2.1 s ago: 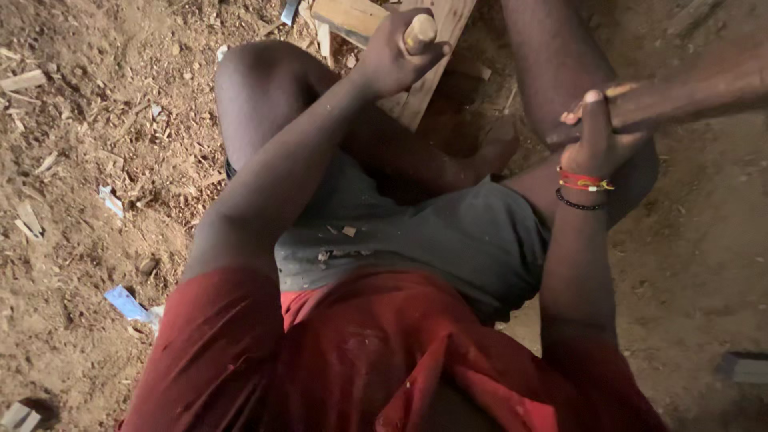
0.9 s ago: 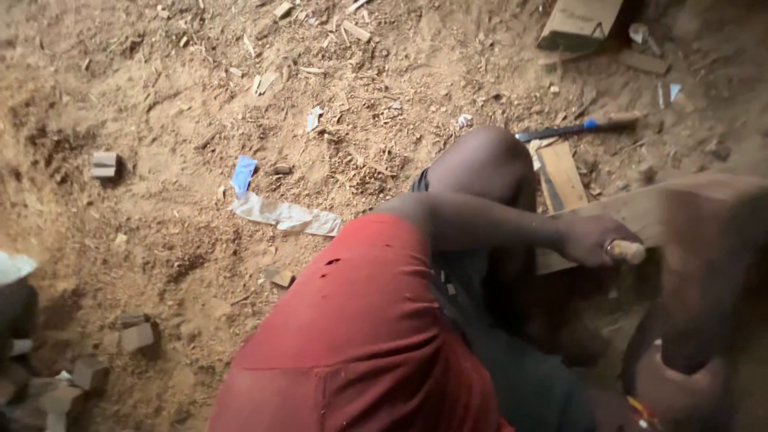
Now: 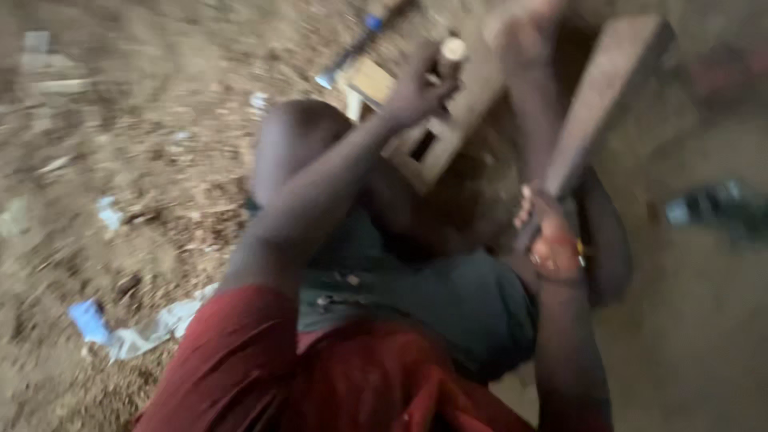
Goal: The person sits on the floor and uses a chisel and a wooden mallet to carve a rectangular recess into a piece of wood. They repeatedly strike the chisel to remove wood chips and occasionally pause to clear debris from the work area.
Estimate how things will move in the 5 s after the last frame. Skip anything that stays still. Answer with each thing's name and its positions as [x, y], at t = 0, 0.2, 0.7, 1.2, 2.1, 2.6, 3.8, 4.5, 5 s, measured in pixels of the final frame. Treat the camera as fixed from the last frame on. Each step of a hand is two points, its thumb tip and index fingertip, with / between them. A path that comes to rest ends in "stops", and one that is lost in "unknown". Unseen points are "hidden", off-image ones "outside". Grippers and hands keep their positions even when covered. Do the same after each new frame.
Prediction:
wide chisel with round wooden handle: [448, 59] [467, 77] [452, 86] [452, 85] [459, 93] [474, 103] [469, 104] [467, 59] [461, 70]
club-shaped wooden mallet: [593, 114] [600, 136] [591, 157] [599, 151] [553, 120] [615, 151] [555, 130] [664, 157] [654, 153]
left hand: [458, 85]/[455, 46] [474, 101]/[478, 60] [451, 118]/[437, 109] [451, 121]/[452, 109] [461, 123]/[444, 107] [446, 114]/[443, 105] [448, 117]/[450, 111] [473, 105]/[474, 93] [478, 101]/[477, 91]
right hand: [531, 190]/[535, 194] [554, 192]/[554, 194] [559, 184]/[559, 189] [560, 183]/[560, 180] [554, 157]/[586, 139] [567, 181]/[572, 184] [575, 169]/[600, 159] [631, 172]/[619, 185] [626, 172]/[613, 182]

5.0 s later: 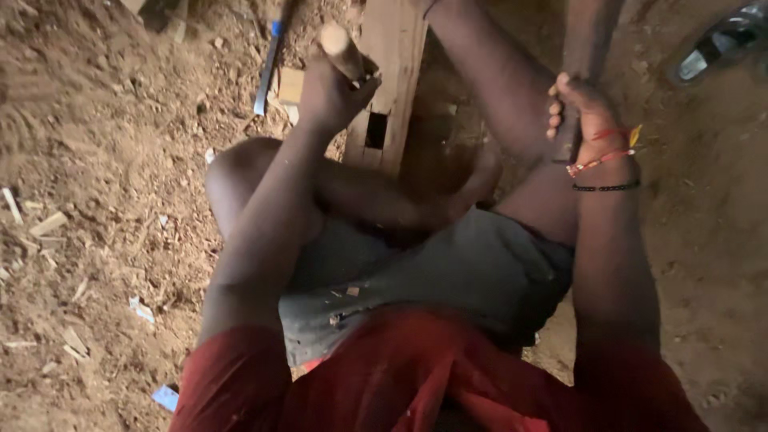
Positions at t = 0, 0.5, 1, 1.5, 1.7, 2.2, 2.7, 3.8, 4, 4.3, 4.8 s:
wide chisel with round wooden handle: [347, 56] [341, 85] [330, 53] [323, 106] [317, 133] [348, 109] [323, 107] [335, 97] [334, 96] [331, 95] [323, 92]
club-shaped wooden mallet: [588, 42] [587, 6] outside outside outside [540, 15] [533, 60] [536, 121] stops
left hand: [379, 78]/[373, 68] [372, 101]/[370, 95] [372, 78]/[369, 74] [359, 126]/[357, 111] [356, 125]/[354, 111] [351, 121]/[350, 104] [349, 119]/[344, 104] [352, 110]/[349, 103] [352, 113]/[350, 103] [358, 114]/[355, 108] [357, 119]/[352, 95]
right hand: [566, 76]/[561, 91] [547, 64]/[541, 77] [524, 66]/[525, 80] [536, 70]/[537, 80] [534, 73]/[534, 85] [524, 85]/[521, 95] [524, 80]/[519, 90] [525, 87]/[524, 91] stops

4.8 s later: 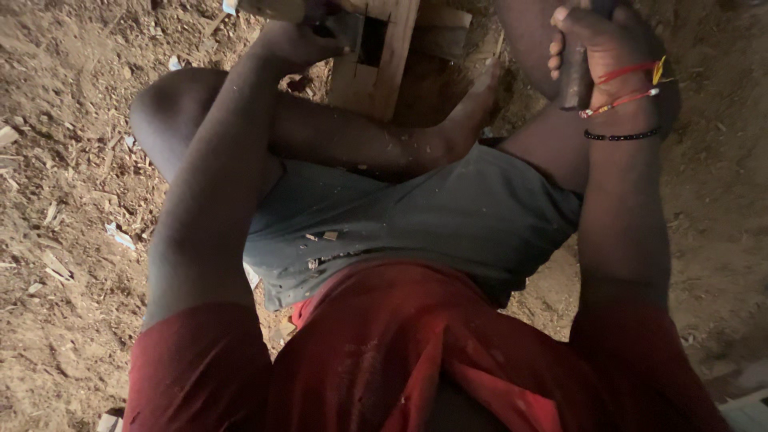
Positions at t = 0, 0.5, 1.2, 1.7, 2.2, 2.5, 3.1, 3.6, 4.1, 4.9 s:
wide chisel with round wooden handle: [302, 13] [299, 11] [299, 13] [325, 27] [340, 37] [351, 31] [345, 31] [327, 17] outside [354, 6]
club-shaped wooden mallet: [578, 54] [578, 57] [585, 40] outside outside outside outside outside outside outside
left hand: [347, 50]/[340, 17] [347, 50]/[351, 12] [352, 47]/[355, 11] [348, 40]/[347, 21] [355, 63]/[353, 33] [355, 58]/[353, 26] [354, 57]/[354, 23] [346, 43]/[341, 2] outside [388, 3]/[372, 10]
right hand: [565, 10]/[568, 15] [563, 13]/[568, 19] [564, 14]/[573, 13] outside [497, 32]/outside [491, 13]/outside [492, 40]/[517, 2] outside outside outside

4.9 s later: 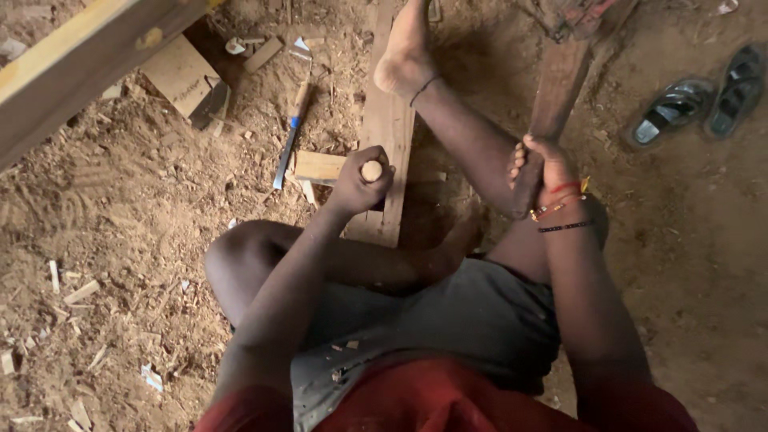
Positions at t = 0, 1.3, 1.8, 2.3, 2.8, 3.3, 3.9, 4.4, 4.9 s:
club-shaped wooden mallet: [554, 98] [524, 106] [522, 88] [530, 85] [568, 82] [620, 79] [405, 156] [427, 146] [452, 135]
left hand: [393, 170]/[383, 174] [393, 174]/[385, 171] [395, 171]/[385, 174] [386, 183]/[383, 185] [399, 173]/[396, 162] [387, 182]/[377, 180] [386, 177]/[375, 176] stops
right hand: [529, 140]/[525, 149] [497, 160]/[496, 164] [486, 157]/[489, 163] [487, 169]/[488, 156] unknown

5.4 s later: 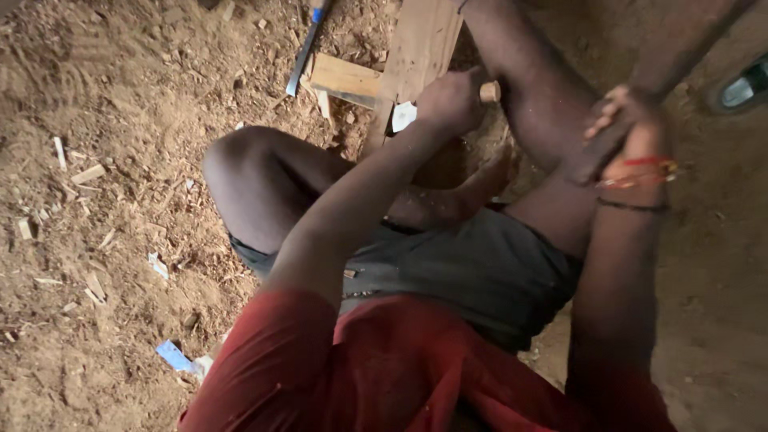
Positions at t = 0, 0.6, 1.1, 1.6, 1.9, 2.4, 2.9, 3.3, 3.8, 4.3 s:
wide chisel with round wooden handle: [451, 103] [388, 75] [396, 80] [408, 85] [411, 87] [417, 91] [437, 91] [445, 61] [444, 101] [407, 64]
club-shaped wooden mallet: [666, 66] [701, 107] [678, 86] [710, 71] [472, 85] [650, 106] [488, 66] [678, 84] [665, 52] [661, 32]
left hand: [479, 103]/[484, 78] [412, 81]/[398, 76] [421, 88]/[402, 83] [423, 95]/[411, 88] [437, 108]/[431, 92] [432, 101]/[428, 83] [455, 104]/[450, 98] [463, 60]/[466, 65] [516, 113]/[516, 94] [439, 70]/[426, 67]
right hand: [628, 91]/[628, 99] [713, 88]/[704, 110] [654, 94]/[644, 99] [633, 104]/[653, 92] [564, 91]/[582, 80] [609, 84]/[622, 75] [551, 96]/[575, 72] [638, 99]/[657, 90] [657, 69]/[648, 85] [648, 58]/[639, 72]

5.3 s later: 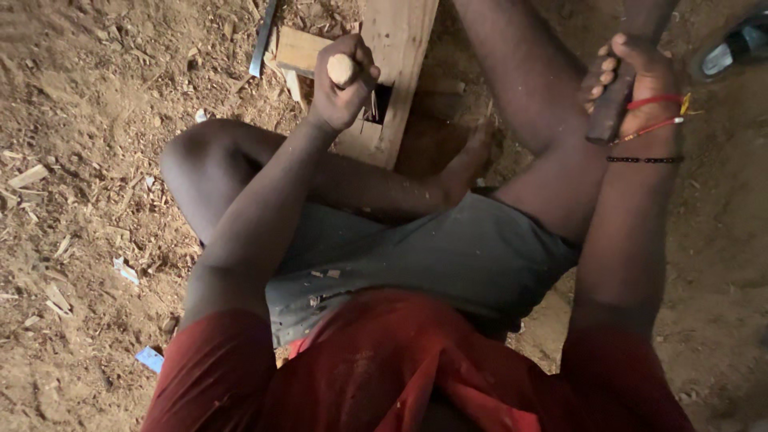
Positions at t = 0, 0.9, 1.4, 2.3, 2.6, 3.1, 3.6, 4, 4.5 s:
wide chisel with round wooden handle: [346, 73] [358, 80] [367, 91] [363, 87] [364, 70] [372, 69] [372, 81] [373, 46] [350, 68]
club-shaped wooden mallet: [636, 36] [627, 35] [619, 42] [594, 46] [676, 69] [518, 63] outside [409, 89] outside
left hand: [375, 67]/[359, 74] [387, 82]/[377, 78] [388, 88]/[382, 78] [386, 81]/[381, 47] [389, 72]/[383, 52] [389, 76]/[383, 71] [386, 86]/[388, 79] [389, 54]/[394, 39] [373, 78]/[391, 56]
right hand: [623, 41]/[616, 54] [599, 47]/[600, 50] [578, 53]/[593, 54] [566, 49]/[564, 51] [627, 65]/[625, 51] [538, 62]/[560, 42] outside [518, 94]/[529, 66] [633, 58]/[668, 56]

